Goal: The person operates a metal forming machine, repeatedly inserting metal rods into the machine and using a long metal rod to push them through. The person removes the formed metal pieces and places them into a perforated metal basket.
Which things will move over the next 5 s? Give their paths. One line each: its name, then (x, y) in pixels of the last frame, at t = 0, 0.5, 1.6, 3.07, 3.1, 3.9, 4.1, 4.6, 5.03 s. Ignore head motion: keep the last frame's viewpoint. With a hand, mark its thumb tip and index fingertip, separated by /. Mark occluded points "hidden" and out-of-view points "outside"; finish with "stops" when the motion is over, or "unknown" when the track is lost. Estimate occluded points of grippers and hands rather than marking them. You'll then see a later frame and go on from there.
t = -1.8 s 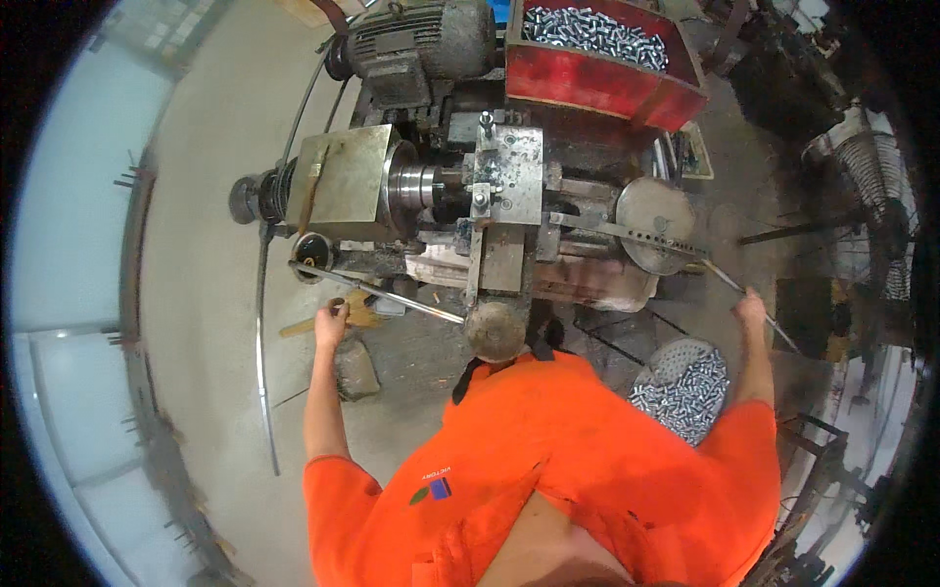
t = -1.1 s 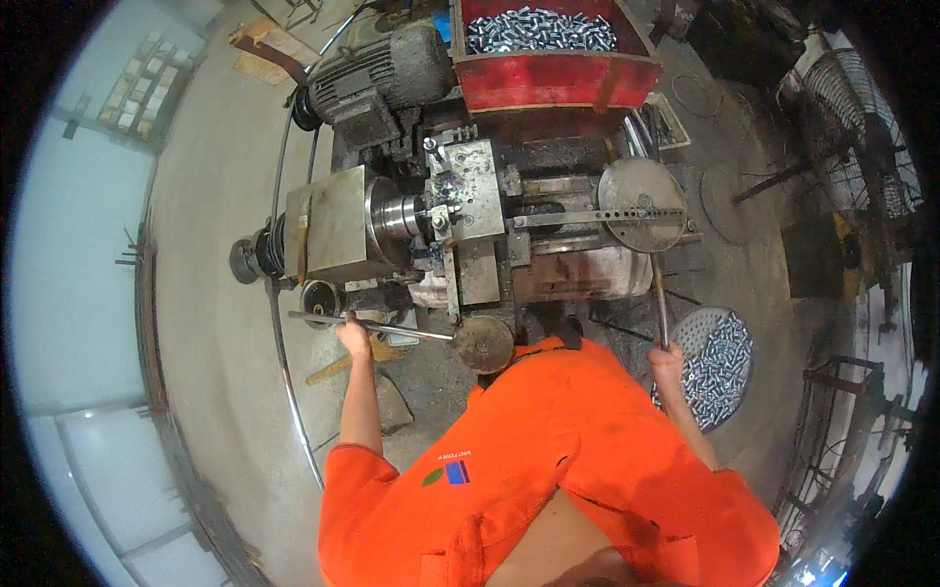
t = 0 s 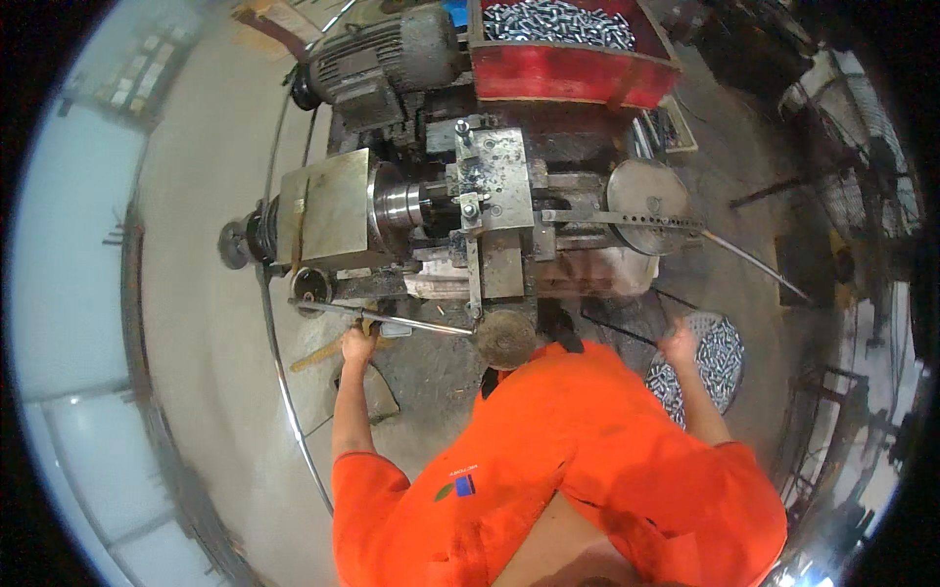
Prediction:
long steel collet lever: (280, 382) (280, 382) (314, 384) (319, 426) (319, 426) (319, 426) (319, 426) (319, 426) (319, 397)
small steel workpiece: hidden hidden hidden hidden hidden (555, 273) (524, 278) (480, 273) (436, 187)
left hand: (374, 324)/(358, 322) (388, 336)/(381, 336) (338, 435)/(354, 439) (418, 296)/(408, 296) (422, 293)/(413, 294) (547, 278)/(529, 277) (525, 287)/(520, 293) (411, 330)/(412, 317) (335, 436)/(326, 429)
right hand: (666, 341)/(672, 318) (660, 338)/(660, 329) (446, 207)/(447, 195) (660, 358)/(664, 358) (662, 355)/(666, 356) (575, 318)/(557, 295) (549, 324)/(526, 309) (491, 291)/(480, 281) (442, 200)/(444, 195)

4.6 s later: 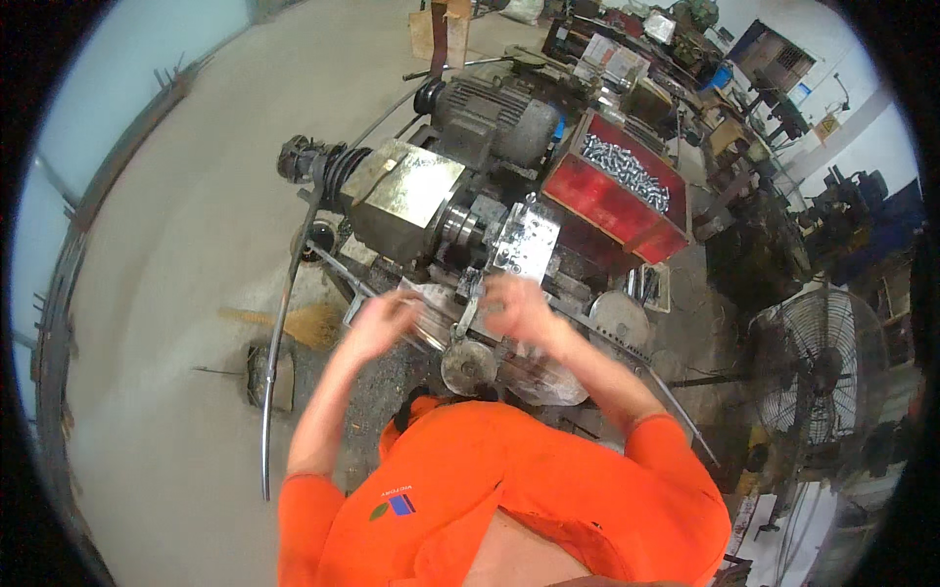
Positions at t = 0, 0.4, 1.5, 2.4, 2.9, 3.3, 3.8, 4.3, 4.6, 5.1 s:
long steel collet lever: (276, 338) (280, 320) (234, 302) stops
steel carriage feed lever: (687, 420) (687, 420) (687, 420) (678, 417) (598, 423) (596, 420) (687, 412) (684, 405) stops
steel lathe carriage with tool block: (526, 244) (526, 244) (526, 244) (502, 255) (505, 249) (499, 247) (514, 251) (528, 247) stops
small steel workpiece: (485, 304) (477, 232) hidden (478, 235) stops
left hand: (416, 308)/(418, 302) (263, 366)/(257, 356) (290, 306)/(285, 303) (324, 282)/(321, 292) (345, 269)/(344, 274) (339, 268)/(336, 282) (338, 364)/(333, 363) (355, 319)/(344, 314) (360, 328)/(353, 324) (320, 307)/(317, 304)
right hand: (491, 317)/(486, 306) (481, 242)/(483, 240) (502, 272)/(494, 248) (660, 417)/(670, 411) (577, 453)/(579, 457) (575, 449)/(573, 455) (666, 404)/(686, 389) (566, 465)/(576, 454) (571, 463)/(578, 453) (524, 274)/(522, 251)

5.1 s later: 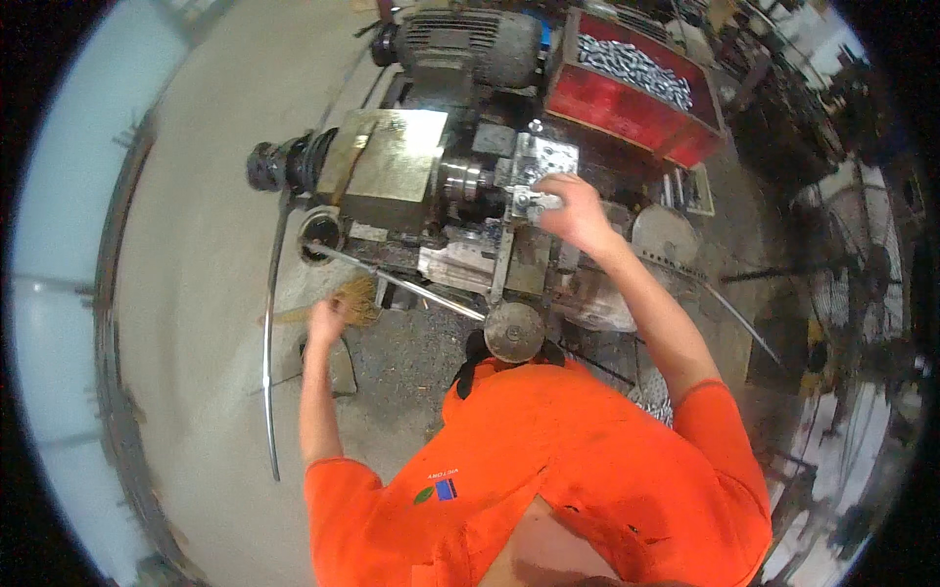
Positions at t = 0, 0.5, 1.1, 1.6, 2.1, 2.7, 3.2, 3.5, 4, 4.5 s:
long steel collet lever: (267, 330) (298, 316) (339, 317) (339, 317) (339, 317) (339, 317) (339, 317) (339, 317) (339, 317) (303, 337)
small steel workpiece: (489, 183) (461, 182) hidden hidden hidden hidden hidden hidden hidden hidden
small steel workpiece: hidden hidden hidden (645, 406) (650, 388) (657, 363) (508, 279) (467, 292) (493, 203) (482, 183)
left hand: (345, 303)/(341, 299) (298, 393)/(309, 403) (396, 280)/(391, 274) (414, 273)/(407, 268) (422, 281)/(412, 287) (442, 286)/(435, 281) (518, 287)/(504, 284) (474, 299)/(474, 307) (321, 348)/(321, 334) (326, 383)/(315, 380)
right hand: (546, 216)/(536, 190) (473, 203)/(478, 195) (583, 282)/(582, 251) (633, 419)/(639, 412) (642, 397)/(644, 399) (663, 359)/(655, 356) (531, 325)/(511, 304) (497, 323)/(478, 311) (506, 225)/(496, 209) (496, 195)/(488, 191)

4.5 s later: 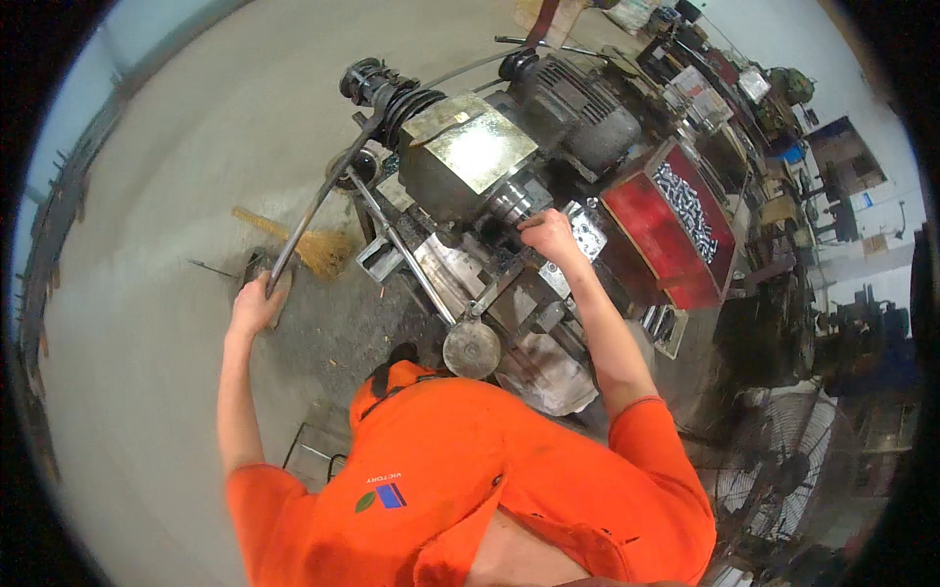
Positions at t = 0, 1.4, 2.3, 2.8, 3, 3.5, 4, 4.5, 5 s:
long steel collet lever: (298, 235) (265, 205) stops
steel carriage feed lever: (657, 454) (657, 454) (621, 460) (573, 439) (570, 441) (654, 463) stops
left hand: (280, 291)/(271, 282) (355, 260)/(359, 254) (377, 212)/(369, 224) (372, 212)/(366, 211) (376, 209)/(365, 207) (384, 218)/(374, 235) (367, 259)/(356, 251) (367, 265)/(361, 257) (258, 187)/(255, 182)
right hand: (528, 238)/(524, 231) (582, 383)/(589, 368) (616, 467)/(619, 468) (539, 462)/(537, 466) (537, 466)/(539, 466) (640, 447)/(659, 445) (520, 481)/(528, 476) (561, 455)/(566, 448) (534, 240)/(534, 234)

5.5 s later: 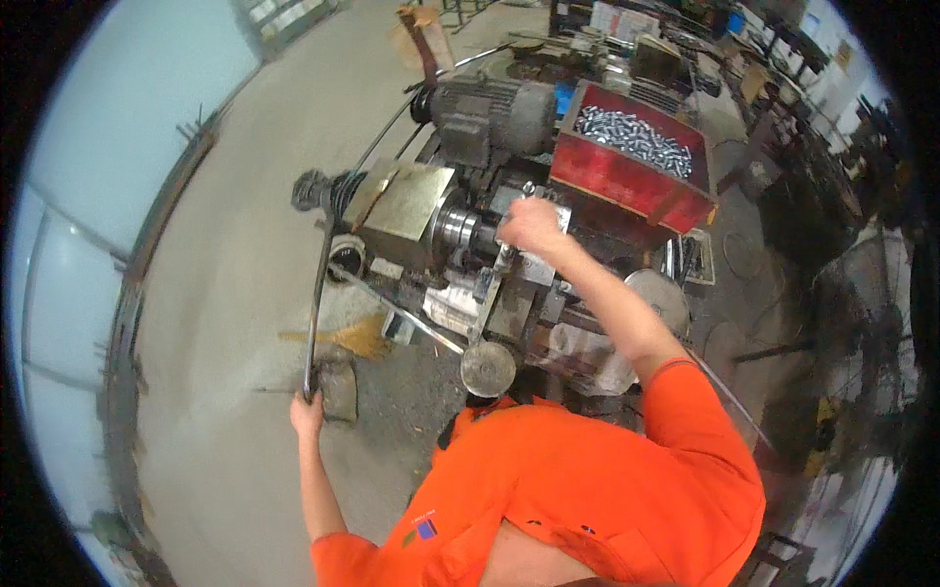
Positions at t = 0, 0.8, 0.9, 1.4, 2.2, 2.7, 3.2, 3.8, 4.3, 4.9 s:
long steel collet lever: (314, 323) (539, 335) (539, 335) (539, 335) (539, 335) (539, 335) (539, 335) (307, 321) (273, 307) (282, 317)
small steel workpiece: hidden hidden (623, 480) (606, 443) (543, 326) (496, 318) (488, 254) (489, 236) (507, 238) (488, 238)
left hand: (318, 391)/(307, 396) (431, 309)/(433, 304) (420, 304)/(422, 298) (430, 313)/(426, 306) (546, 336)/(535, 333) (492, 317)/(487, 333) (387, 305)/(392, 305) (327, 376)/(319, 376) (262, 346)/(259, 341) (391, 332)/(389, 330)
right hand: (511, 233)/(520, 226) (600, 482)/(604, 482) (610, 486)/(614, 485) (613, 478)/(617, 480) (551, 371)/(542, 343) (504, 349)/(493, 334) (502, 282)/(495, 267) (492, 249)/(490, 242) (508, 248)/(506, 243) (600, 332)/(600, 313)

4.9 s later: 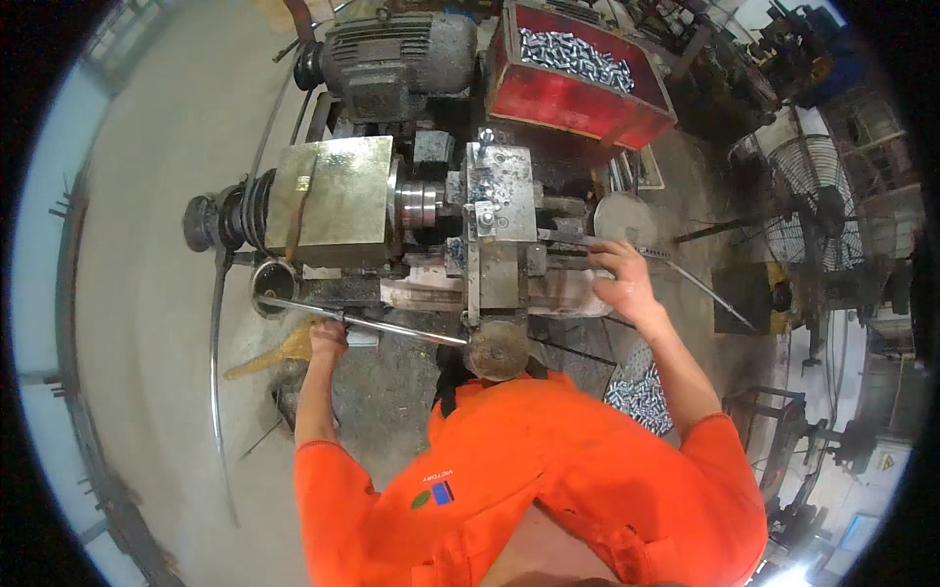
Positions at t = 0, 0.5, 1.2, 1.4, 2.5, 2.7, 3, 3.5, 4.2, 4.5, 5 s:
long steel collet lever: (214, 374) (214, 374) (214, 374) (214, 374) (214, 374) (214, 374) (214, 374) (214, 374) (276, 372) (302, 362) (302, 362)
steel carriage feed lever: (711, 292) (703, 295) (630, 333) (634, 333) (711, 302) stops
steel lathe carriage with tool block: (502, 192) (471, 194) (479, 191) (481, 192) (506, 193) stops
small steel workpiece: (444, 204) (444, 204) (444, 204) (444, 204) (444, 204) (444, 204) (444, 204) (451, 202) (464, 165) hidden hidden
left hand: (346, 335)/(342, 333) (311, 342)/(307, 343) (322, 299)/(323, 312) (318, 303)/(322, 319) (357, 330)/(348, 325) (364, 332)/(353, 327) (360, 334)/(345, 333) (225, 386)/(216, 377) (299, 442)/(311, 451) (330, 333)/(323, 329) (389, 292)/(378, 297)
right hand: (599, 280)/(594, 260) (693, 302)/(699, 288) (616, 375)/(617, 371) (620, 372)/(619, 368) (610, 388)/(611, 378) (613, 386)/(612, 377) (660, 291)/(660, 275) (472, 220)/(462, 208) (479, 169)/(488, 157) (579, 172)/(572, 134) (615, 405)/(616, 405)

